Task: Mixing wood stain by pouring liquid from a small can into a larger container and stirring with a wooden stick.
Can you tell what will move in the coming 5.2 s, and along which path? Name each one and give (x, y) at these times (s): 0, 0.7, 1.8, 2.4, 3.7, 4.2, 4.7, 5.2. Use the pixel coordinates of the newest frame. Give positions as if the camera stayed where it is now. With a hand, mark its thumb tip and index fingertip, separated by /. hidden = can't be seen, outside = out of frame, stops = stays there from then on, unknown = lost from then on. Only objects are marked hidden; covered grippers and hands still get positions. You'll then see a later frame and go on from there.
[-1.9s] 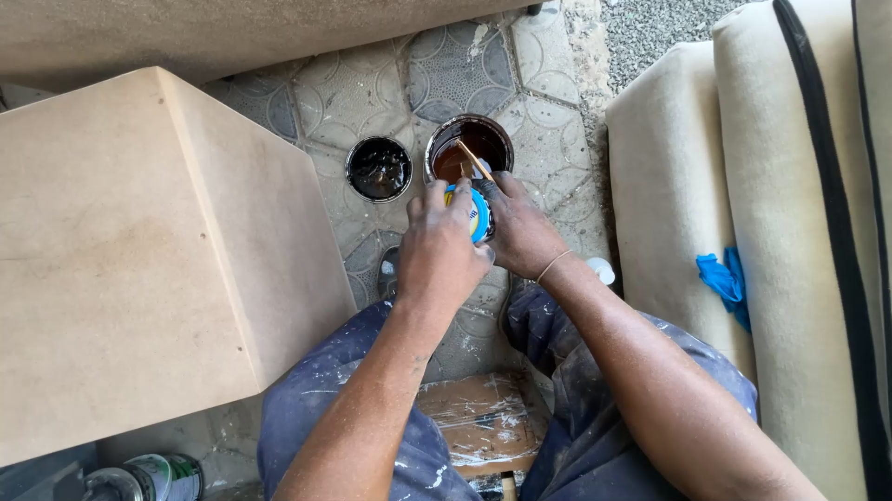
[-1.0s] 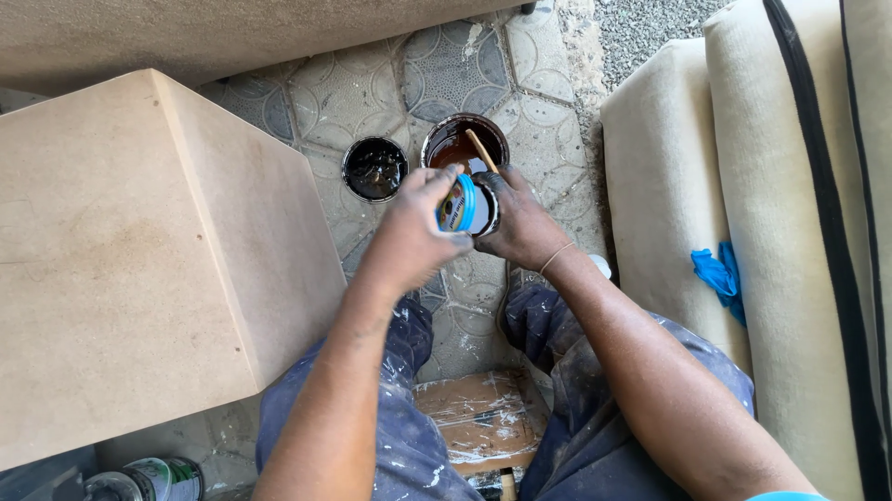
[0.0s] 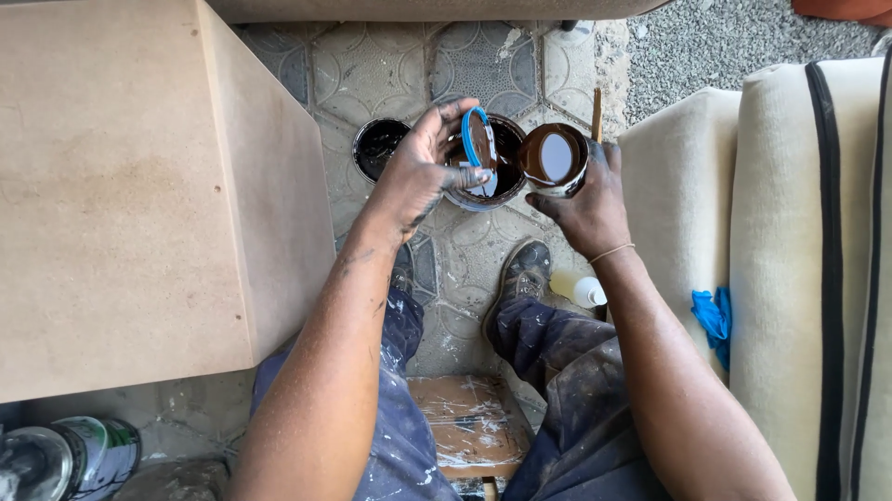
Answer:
small white Zesta tin can: (556, 160) (555, 138) (557, 118) (554, 114) (542, 111) (545, 118) stops
blue plastic lid: (478, 145) (475, 117) (481, 114) (479, 122) (472, 136) stops
wooden stirring stick: (596, 132) (606, 128) (609, 90) (613, 80) (616, 76) (621, 77) (612, 77) (612, 79)
left hand: (491, 181)/(472, 104) (487, 150)/(467, 83) (481, 102)/(488, 107) (489, 150)/(473, 88) (463, 177)/(479, 101) (469, 167)/(463, 100) (474, 159)/(456, 101) (477, 148)/(456, 103)
right hand: (516, 203)/(567, 139) (562, 174)/(581, 119) (535, 146)/(583, 90) (540, 135)/(580, 94) (531, 133)/(570, 93) (535, 142)/(574, 88) (534, 139)/(562, 100) (532, 138)/(565, 100)

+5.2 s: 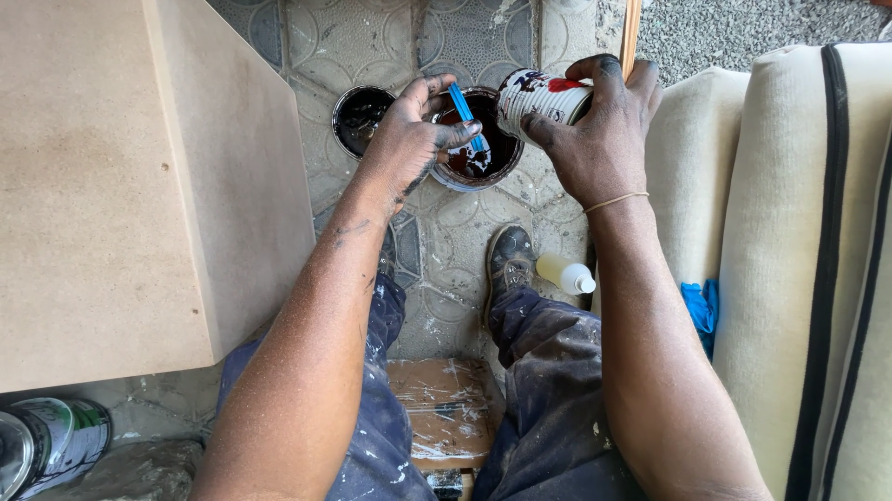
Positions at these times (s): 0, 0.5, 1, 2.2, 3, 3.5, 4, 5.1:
small white Zesta tin can: (546, 107) (546, 106) (545, 105) (545, 103) (546, 103) (543, 103) (549, 107) (535, 127)
blue plastic lid: (464, 117) (467, 117) (467, 117) (466, 114) (466, 114) (461, 114) (463, 99) (355, 182)
wooden stirring stick: (629, 58) (627, 60) (626, 62) (627, 59) (628, 60) (627, 60) (639, 57) (619, 78)
left hand: (472, 131)/(452, 78) (473, 131)/(453, 79) (473, 134)/(453, 80) (467, 150)/(461, 75) (469, 151)/(462, 76) (462, 151)/(460, 75) (470, 134)/(460, 64) (381, 176)/(385, 192)
right hand: (534, 122)/(573, 80) (534, 121)/(571, 84) (532, 122)/(569, 84) (533, 121)/(571, 81) (534, 122)/(573, 81) (533, 119)/(572, 81) (537, 125)/(577, 88) (522, 128)/(566, 100)

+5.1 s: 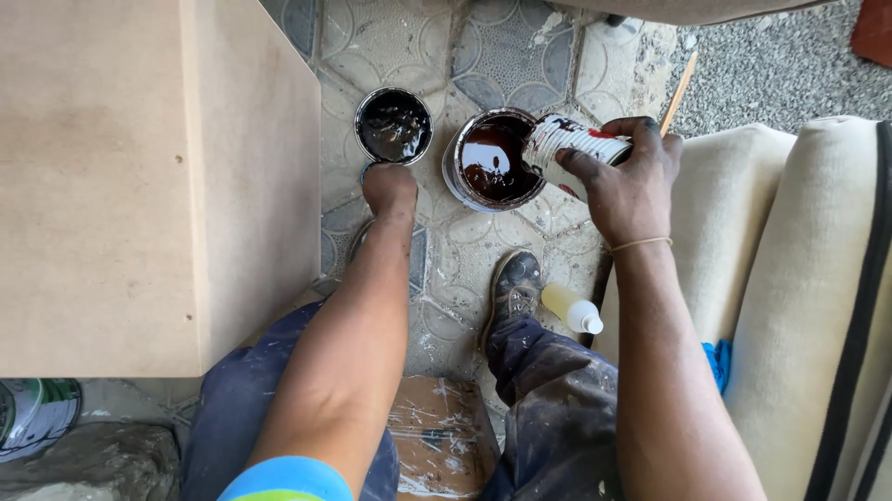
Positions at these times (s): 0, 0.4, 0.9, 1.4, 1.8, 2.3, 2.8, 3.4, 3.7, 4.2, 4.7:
small white Zesta tin can: (576, 153) (571, 155) (568, 144) (532, 154) (502, 142) (487, 130) (480, 129) (501, 135) stops
wooden stirring stick: (669, 118) (659, 120) (656, 131) (628, 160) (637, 166) (640, 158) (640, 160) (643, 168) (651, 174) (657, 162) (654, 160)
left hand: (401, 172)/(403, 189) (489, 205)/(503, 235) (566, 138)/(565, 178) (526, 132)/(496, 145) (484, 126)/(465, 103) (449, 99)/(444, 77) (439, 90)/(455, 96) (483, 107)/(458, 80) (485, 106)/(459, 79) (494, 119)/(466, 83) (495, 121)/(467, 85)
right hand: (563, 152)/(610, 130) (552, 156)/(602, 133) (549, 145)/(601, 141) (589, 163)/(588, 134) (627, 166)/(635, 102) (633, 168)/(632, 132) (634, 165)/(638, 137) (654, 146)/(624, 146) (636, 146)/(637, 148) (660, 144)/(639, 137) (655, 148)/(636, 136)

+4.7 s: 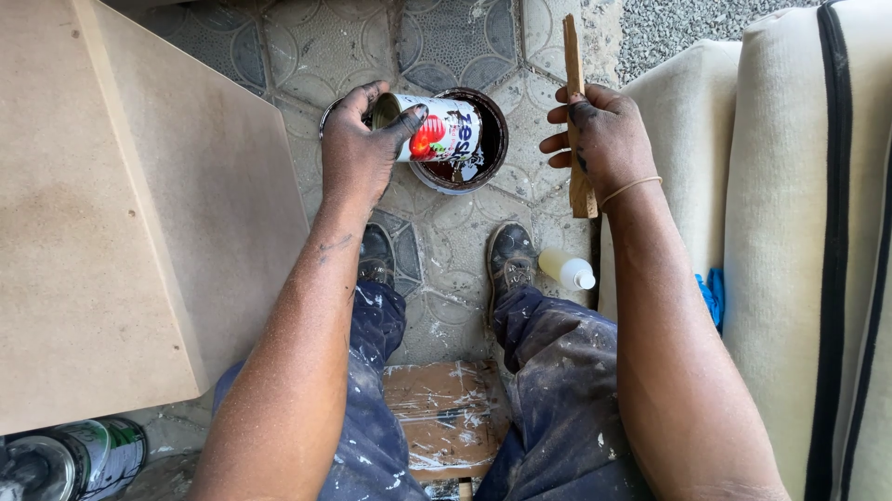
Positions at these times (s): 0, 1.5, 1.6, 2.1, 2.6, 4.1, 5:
wooden stirring stick: (577, 118) (530, 119) (536, 109) (581, 134) (542, 101) (532, 98) (525, 103)
left hand: (415, 116)/(385, 89) (417, 118)/(383, 97) (417, 118)/(383, 97) (420, 120)/(387, 101) (422, 122)/(389, 105) (401, 110)/(377, 115) (404, 116)/(377, 118)
right hand: (574, 106)/(556, 99) (577, 118)/(583, 95) (598, 95)/(601, 93) (646, 67)/(617, 72) (633, 72)/(631, 80) (607, 98)/(596, 95) (620, 86)/(604, 93)

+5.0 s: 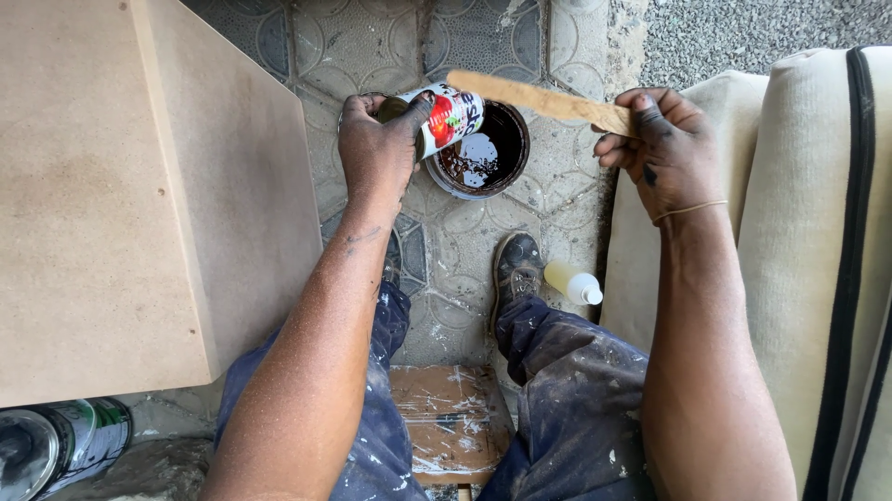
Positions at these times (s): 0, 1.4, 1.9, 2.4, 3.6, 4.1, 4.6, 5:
small white Zesta tin can: (439, 117) (447, 138) (446, 136) stops
wooden stirring stick: (546, 102) (524, 238) (702, 340) (687, 345) (647, 330) (712, 330) (688, 334) (691, 333)
left hand: (420, 103)/(390, 102) (453, 137)/(407, 112) (454, 140)/(408, 110) (454, 140)/(407, 111) (450, 139)/(405, 108) (448, 138)/(400, 105) (449, 138)/(404, 107) (444, 131)/(404, 104)
right hand: (645, 95)/(627, 100) (610, 131)/(567, 118) (633, 183)/(576, 195) (622, 204)/(569, 209) (621, 165)/(576, 164) (649, 185)/(587, 191) (638, 192)/(581, 193) (647, 187)/(589, 188)

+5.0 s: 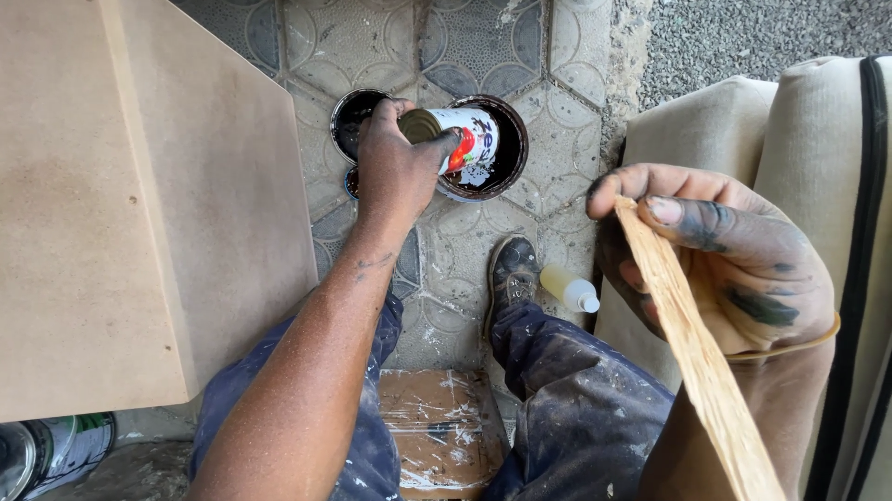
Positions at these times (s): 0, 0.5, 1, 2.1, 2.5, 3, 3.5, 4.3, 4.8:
wooden stirring stick: (701, 355) (706, 351) (552, 159) (590, 130) (586, 131) (585, 131) stops
right hand: (661, 205)/(601, 203) (666, 196)/(606, 196) (699, 130)/(675, 128) (646, 125)/(651, 122) (639, 127)/(641, 122) (637, 128)/(639, 121) (636, 128)/(638, 122) (633, 129)/(633, 126) (629, 130)/(630, 126)

